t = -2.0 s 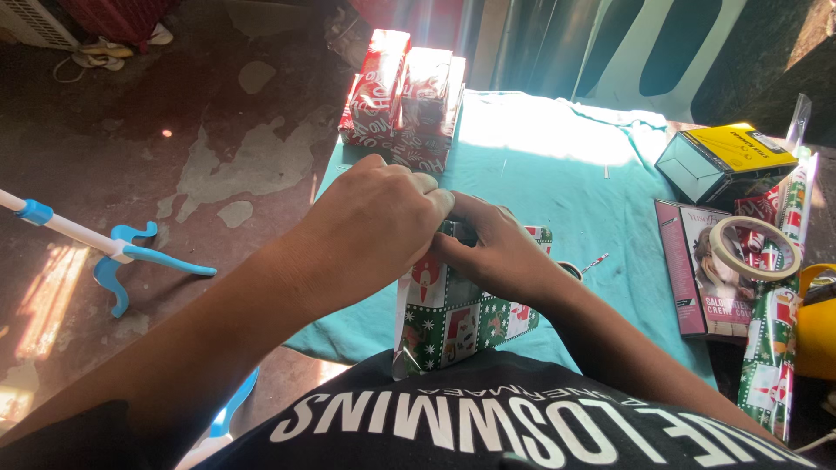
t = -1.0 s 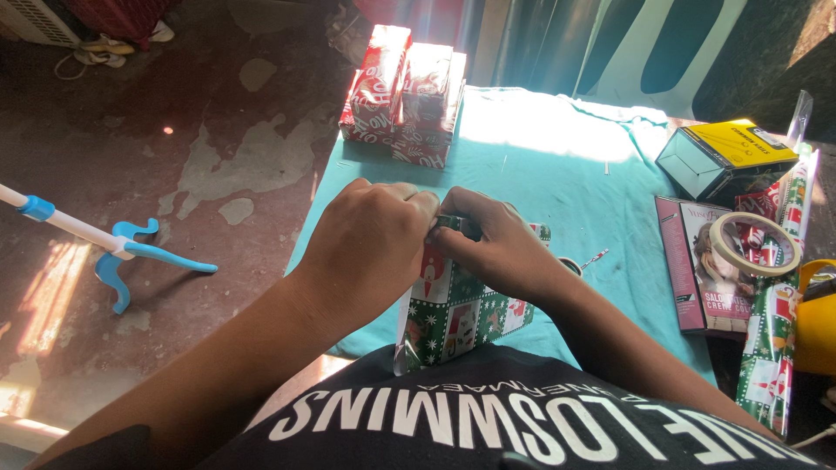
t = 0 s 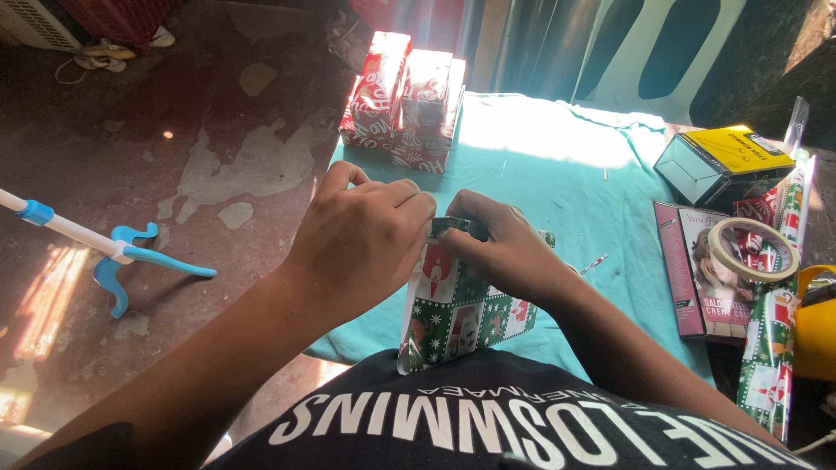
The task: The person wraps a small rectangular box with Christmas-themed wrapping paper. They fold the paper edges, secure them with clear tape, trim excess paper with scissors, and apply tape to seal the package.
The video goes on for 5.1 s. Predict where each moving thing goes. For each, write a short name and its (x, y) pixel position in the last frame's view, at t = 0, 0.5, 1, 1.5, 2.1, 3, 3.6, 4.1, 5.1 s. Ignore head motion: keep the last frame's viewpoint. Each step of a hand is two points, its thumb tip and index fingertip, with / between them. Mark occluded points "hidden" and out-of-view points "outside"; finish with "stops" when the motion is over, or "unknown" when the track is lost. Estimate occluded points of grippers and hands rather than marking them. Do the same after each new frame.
box wrapped in green Christmas paper: (464, 298) (468, 211) (445, 217) (410, 213) (428, 268) (479, 289) (473, 296) (469, 295) (457, 296)
left hand: (422, 227)/(419, 222) (435, 230)/(413, 181) (380, 173)/(398, 186) (359, 167)/(364, 183) (410, 206)/(400, 221) (542, 251)/(523, 250) (551, 268)/(523, 254) (548, 278)/(520, 251) (522, 245)/(509, 235)
right hand: (447, 237)/(450, 234) (540, 139)/(508, 141) (512, 184)/(482, 184) (465, 199)/(446, 190) (426, 207)/(438, 219) (558, 249)/(553, 232) (554, 260)/(552, 245) (547, 263)/(548, 238) (531, 248)/(537, 232)

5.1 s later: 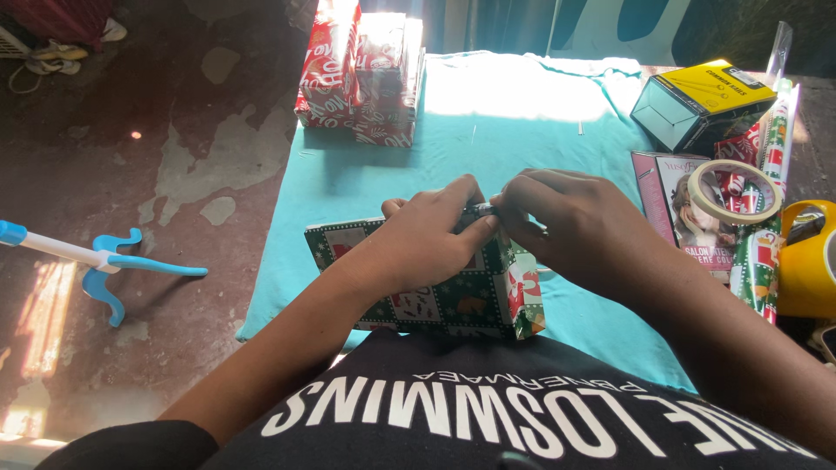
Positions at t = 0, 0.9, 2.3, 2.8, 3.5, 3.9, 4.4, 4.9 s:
box wrapped in green Christmas paper: (431, 285) (428, 275) (421, 213) (444, 207) (465, 191) (465, 199) (478, 223) (489, 220)
left hand: (493, 225)/(481, 215) (488, 211)/(475, 199) (403, 140)/(403, 151) (424, 158)/(406, 156) (447, 164)/(446, 153) (437, 168)/(436, 150) (445, 174)/(447, 159) (416, 173)/(419, 167)
right hand: (502, 227)/(506, 211) (498, 206)/(500, 188) (488, 219)/(477, 182) (477, 205)/(456, 174) (506, 164)/(496, 150) (517, 175)/(505, 167) (521, 196)/(515, 184) (528, 193)/(528, 175)

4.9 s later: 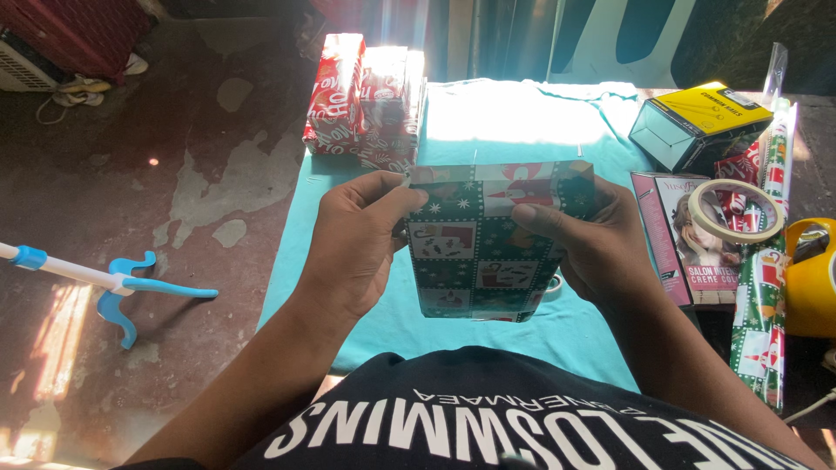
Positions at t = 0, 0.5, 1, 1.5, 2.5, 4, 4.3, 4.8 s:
box wrapped in green Christmas paper: (490, 242) (479, 237) (483, 231) (477, 193) (480, 192) (471, 211) (474, 214) (463, 222)
left hand: (419, 198)/(422, 192) (402, 185)/(417, 194) (446, 184)/(445, 170) (445, 177)/(435, 185) (469, 184)/(446, 186) (451, 188)/(438, 173) (450, 188)/(436, 172) (436, 184)/(425, 160)
right hand: (527, 216)/(526, 199) (505, 216)/(503, 199) (515, 204)/(515, 184) (501, 184)/(515, 154) (550, 166)/(526, 164) (546, 164)/(518, 167) (547, 162)/(527, 187) (521, 196)/(518, 147)

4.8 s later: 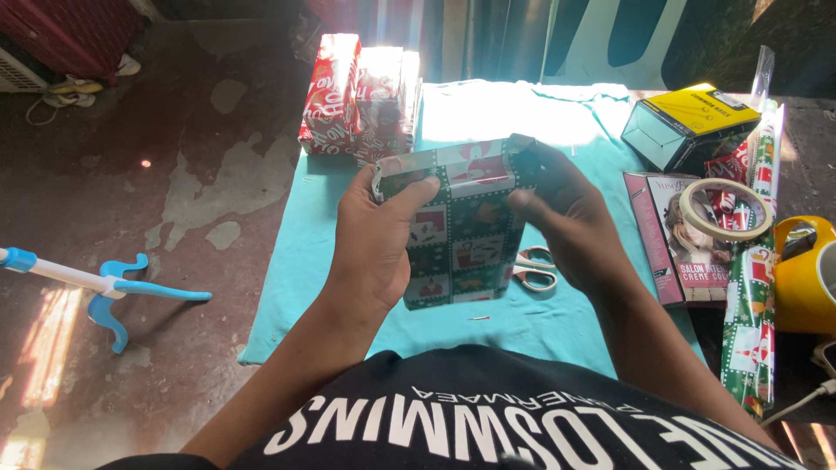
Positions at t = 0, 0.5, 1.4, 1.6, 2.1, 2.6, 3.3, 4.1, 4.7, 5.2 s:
box wrapped in green Christmas paper: (460, 222) (470, 218) (442, 207) (441, 209) (423, 217) (419, 215) (409, 227) (425, 225) (433, 222) (423, 227)
left hand: (432, 184)/(422, 160) (450, 205)/(449, 176) (426, 218)/(416, 201) (424, 218)/(414, 203) (414, 217)/(401, 193) (417, 213)/(401, 193) (406, 218)/(390, 205) (421, 226)/(406, 206) (424, 229)/(415, 209) (418, 230)/(416, 207)
right hand: (517, 196)/(514, 148) (540, 183)/(550, 126) (525, 176)/(520, 175) (529, 178)/(525, 175) (517, 185)/(518, 156) (506, 187)/(503, 165) (508, 190)/(509, 183) (466, 210)/(469, 190) (468, 221)/(461, 207) (455, 217)/(458, 210)

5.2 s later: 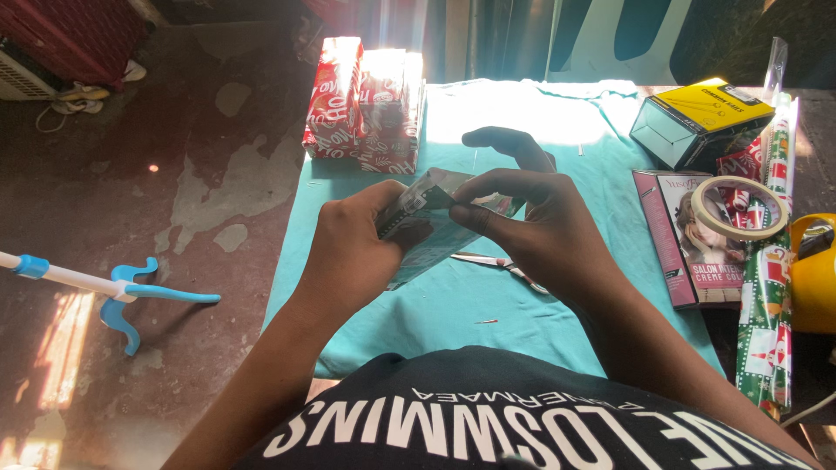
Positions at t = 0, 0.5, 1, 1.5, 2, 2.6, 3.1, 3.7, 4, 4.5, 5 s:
box wrapped in green Christmas paper: (421, 228) (391, 234) (406, 206) (409, 212) (397, 230) (339, 236) (323, 313) (318, 335) (320, 335) (348, 320) (374, 307)
left hand: (416, 231)/(414, 208) (424, 231)/(407, 218) (393, 210)/(383, 181) (390, 222)/(390, 187) (388, 232)/(374, 209) (393, 226)/(390, 210) (393, 292)/(405, 248) (389, 302)/(395, 272) (389, 300)/(386, 272) (394, 284)/(400, 257) (415, 272)/(419, 259)
right hand: (451, 218)/(455, 210) (444, 212)/(442, 206) (511, 163)/(520, 124) (513, 202)/(520, 150) (487, 218)/(492, 208) (429, 218)/(427, 210) (425, 258)/(423, 245) (425, 264)/(417, 255) (425, 260)/(419, 253) (432, 246)/(424, 243) (443, 244)/(441, 244)

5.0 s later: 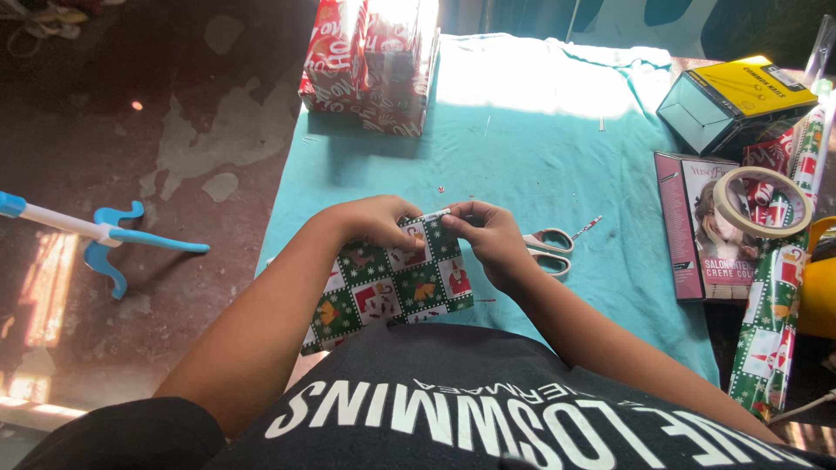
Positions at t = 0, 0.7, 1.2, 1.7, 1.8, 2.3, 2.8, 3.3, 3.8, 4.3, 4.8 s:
box wrapped in green Christmas paper: (372, 281) (376, 285) (379, 291) (378, 295) (378, 296) (380, 287) (361, 243) (371, 263) (371, 262) (372, 257) (380, 250)
left hand: (416, 247)/(420, 234) (442, 228)/(439, 225) (443, 242)/(444, 237) (439, 244)/(439, 238) (438, 246)/(438, 240) (425, 233)/(427, 225) (436, 243)/(457, 237) (449, 253)/(463, 249) (451, 256)/(463, 249) (445, 251)/(457, 247) (446, 237)/(444, 215)
right hand: (446, 220)/(444, 220) (458, 229)/(461, 211) (454, 242)/(451, 237) (459, 243)/(454, 241) (460, 244)/(457, 241) (487, 209)/(478, 206) (474, 225)/(474, 226) (476, 239)/(473, 236) (474, 240)/(477, 240) (517, 221)/(519, 221) (498, 250)/(497, 234)

